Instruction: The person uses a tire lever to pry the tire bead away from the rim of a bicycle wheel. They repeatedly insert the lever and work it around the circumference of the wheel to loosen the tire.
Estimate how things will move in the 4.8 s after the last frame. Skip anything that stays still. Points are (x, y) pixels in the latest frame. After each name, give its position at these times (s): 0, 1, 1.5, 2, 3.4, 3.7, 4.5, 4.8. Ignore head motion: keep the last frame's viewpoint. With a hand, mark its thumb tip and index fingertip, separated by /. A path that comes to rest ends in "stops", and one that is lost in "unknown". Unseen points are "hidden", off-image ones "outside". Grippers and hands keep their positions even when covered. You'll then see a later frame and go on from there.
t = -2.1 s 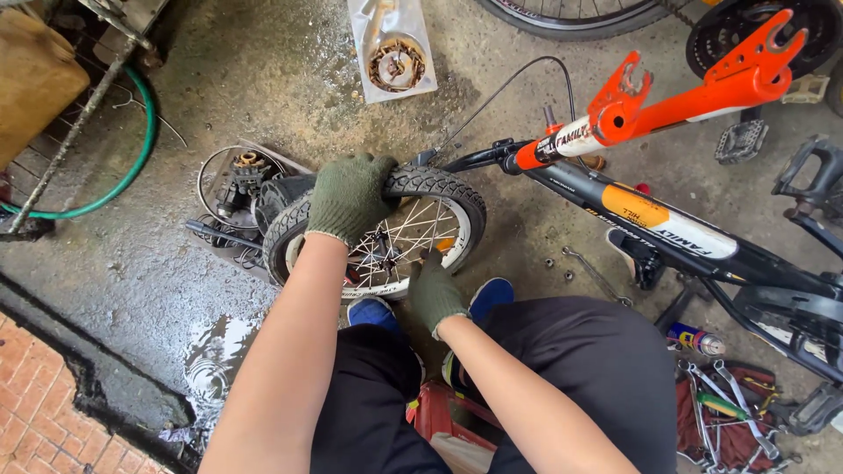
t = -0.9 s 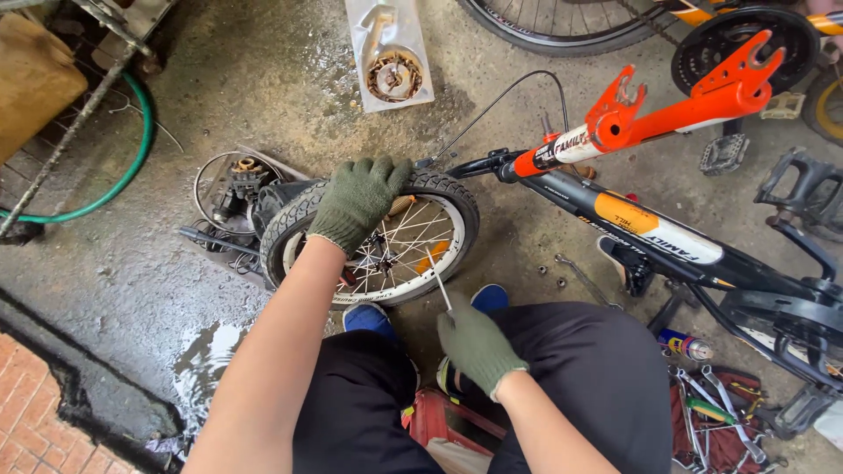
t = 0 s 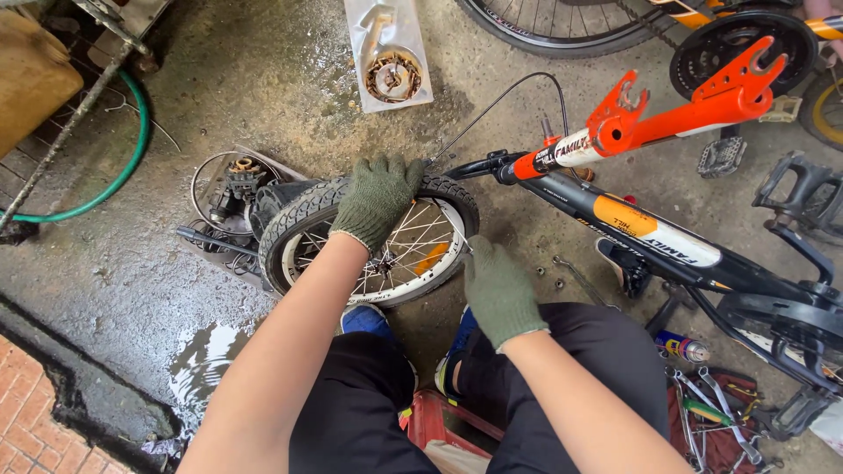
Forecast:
small bicycle wheel with white rim and black tire: (370, 242) (368, 240) (370, 239) (368, 240) (370, 235) (368, 233) (372, 239) (364, 266)
screwdriver-style tire lever: (468, 246) hidden hidden (422, 239) (479, 241) (470, 237) (503, 250) (441, 220)
left hand: (403, 183)/(409, 169) (397, 178)/(405, 161) (405, 172)/(406, 162) (405, 172)/(409, 161) (405, 174)/(418, 160) (409, 170)/(415, 160) (356, 245)/(355, 189) (323, 266)/(325, 216)
right hand: (466, 258)/(473, 252) (441, 238)/(450, 232) (429, 241)/(428, 213) (422, 239)/(413, 243) (477, 254)/(491, 253) (465, 255)/(476, 247) (495, 272)/(517, 247) (442, 252)/(442, 200)

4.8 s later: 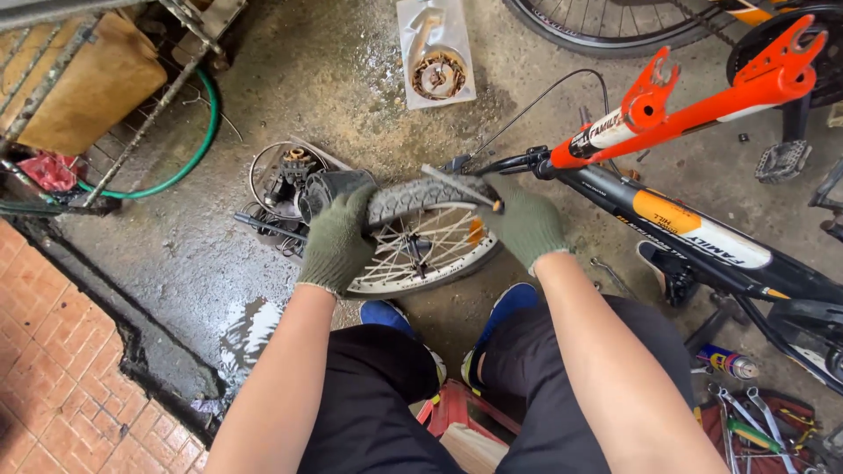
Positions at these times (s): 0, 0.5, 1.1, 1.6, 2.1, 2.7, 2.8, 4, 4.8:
screwdriver-style tire lever: (482, 198) (442, 173) (499, 199) (485, 187) (478, 187) (470, 184) (471, 184) (476, 188) (491, 185)
left hand: (368, 235)/(373, 187) (369, 208)/(354, 163) (382, 195)/(363, 173) (382, 188)/(363, 173) (377, 188)/(362, 175) (375, 187)/(360, 177) (374, 187)/(361, 177) (396, 204)/(377, 174) (387, 200)/(380, 175)
right hand: (481, 228)/(485, 180) (445, 194)/(454, 169) (507, 206)/(514, 204) (493, 199)/(498, 189) (485, 192)/(485, 181) (481, 191)/(477, 178) (484, 200)/(483, 180) (489, 199)/(486, 185) (503, 192)/(509, 191)

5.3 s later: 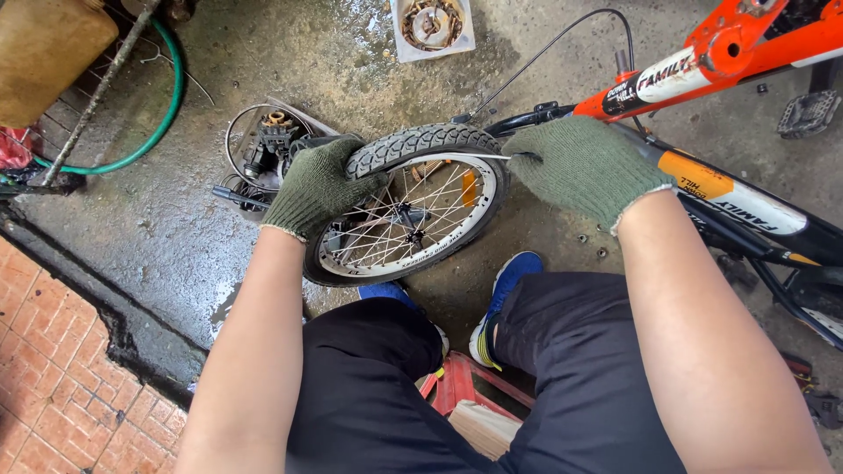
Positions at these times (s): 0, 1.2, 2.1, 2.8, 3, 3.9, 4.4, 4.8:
small bicycle wheel with white rim and black tire: (406, 209) (408, 228) (403, 216) stops
screwdriver-style tire lever: (503, 158) (482, 190) (433, 213) (444, 217) (437, 270) (518, 179) (529, 169) (540, 168)
left hand: (377, 183)/(366, 153) (404, 209)/(395, 170) (398, 188)/(391, 147) (405, 178)/(386, 142) (403, 168)/(389, 131) (410, 179)/(391, 145) (410, 177)/(387, 146) (405, 180)/(386, 152)
right hand: (508, 147)/(514, 156) (505, 186)/(500, 192) (416, 259)/(438, 215) (474, 276)/(449, 236) (443, 304)/(441, 282) (531, 191)/(542, 175) (534, 168)/(553, 176) (561, 171)/(559, 167)

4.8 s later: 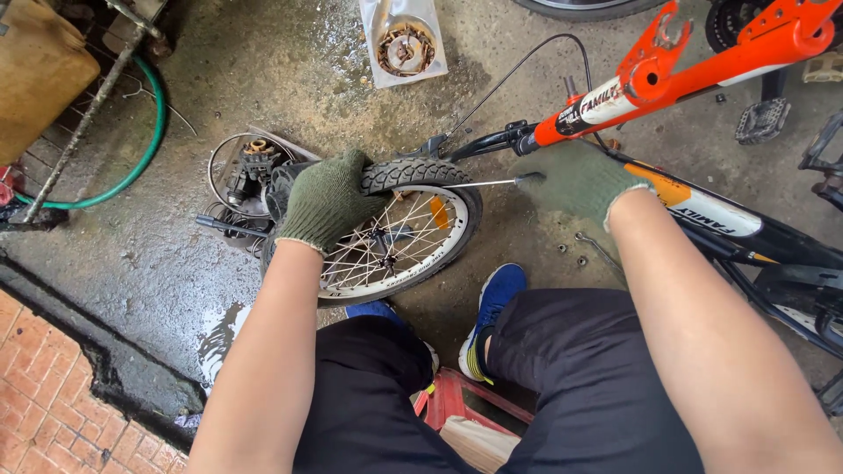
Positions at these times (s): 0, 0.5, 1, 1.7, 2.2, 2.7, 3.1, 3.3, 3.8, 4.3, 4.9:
small bicycle wheel with white rim and black tire: (377, 234) (373, 230) (374, 228) (371, 231) (383, 244) (385, 246) (386, 232) (387, 224) (387, 215) stops
screwdriver-style tire lever: (507, 182) (467, 212) (435, 227) (419, 314) (510, 231) (550, 239) (523, 210) (497, 179) (496, 165) (490, 167) (492, 172)
left hand: (382, 198)/(364, 172) (381, 188)/(362, 163) (386, 187)/(367, 163) (388, 180)/(372, 158) (442, 190)/(418, 177) (387, 227)/(386, 202) (342, 225)/(332, 191) (336, 211)/(336, 166) (357, 204)/(328, 167) (345, 186)/(332, 162) (358, 190)/(343, 167)
right hand: (527, 184)/(525, 180) (469, 225)/(474, 217) (419, 269)/(441, 246) (419, 359)/(435, 351) (521, 247)/(530, 243) (564, 243)/(574, 240) (534, 216)/(548, 218) (516, 189)/(521, 178) (521, 168)/(527, 163) (512, 171)/(506, 157) (502, 188)/(514, 184)

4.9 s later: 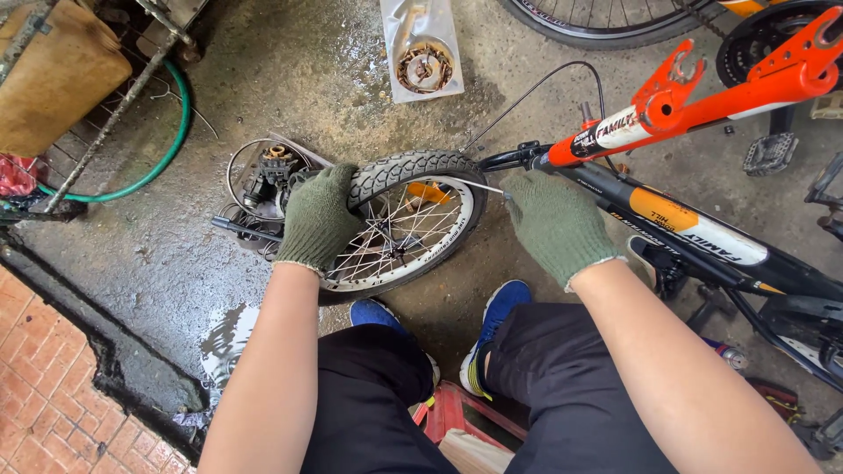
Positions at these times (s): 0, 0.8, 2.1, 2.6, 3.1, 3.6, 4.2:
small bicycle wheel with white rim and black tire: (391, 226) (393, 225) (375, 230) stops
screwdriver-style tire lever: (497, 191) (443, 244) (428, 286) (490, 200) (491, 202) (466, 210) (418, 258)
left hand: (367, 200)/(355, 178) (397, 204)/(382, 161) (375, 183)/(362, 166) (381, 201)/(361, 178) (384, 204)/(369, 175) (381, 198)/(369, 172) (393, 197)/(381, 171)
right hand: (506, 206)/(518, 204) (417, 259)/(430, 261) (449, 310)/(455, 316) (504, 209)/(508, 197) (495, 210)/(504, 204) (479, 235)/(480, 218) (399, 280)/(421, 257)

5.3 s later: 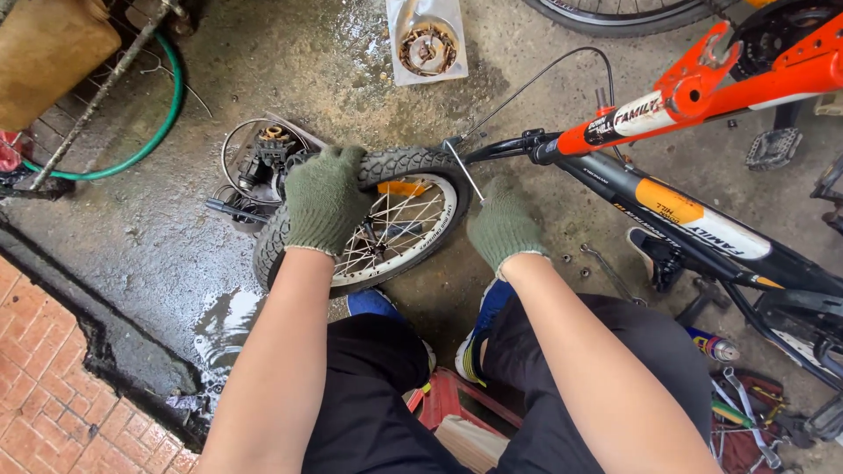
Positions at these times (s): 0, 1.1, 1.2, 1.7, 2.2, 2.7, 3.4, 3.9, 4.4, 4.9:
screwdriver-style tire lever: (476, 188) (479, 198) (478, 200) (464, 208) (470, 197) (424, 237) (458, 235) (540, 243) (474, 189) (463, 182)
left hand: (369, 185)/(357, 163) (370, 182)/(351, 153) (368, 181)/(351, 153) (367, 183)/(353, 151) (377, 182)/(358, 150) (389, 191)/(376, 159) (414, 155)/(415, 146) (343, 214)/(331, 178) (315, 209)/(309, 155) (344, 186)/(332, 133)
right hand: (488, 224)/(493, 206) (484, 208)/(493, 204) (486, 212)/(489, 205) (476, 253)/(479, 213) (478, 233)/(486, 218) (425, 222)/(423, 238) (453, 239)/(452, 250) (560, 264)/(565, 267) (493, 204)/(492, 190) (472, 189)/(476, 191)

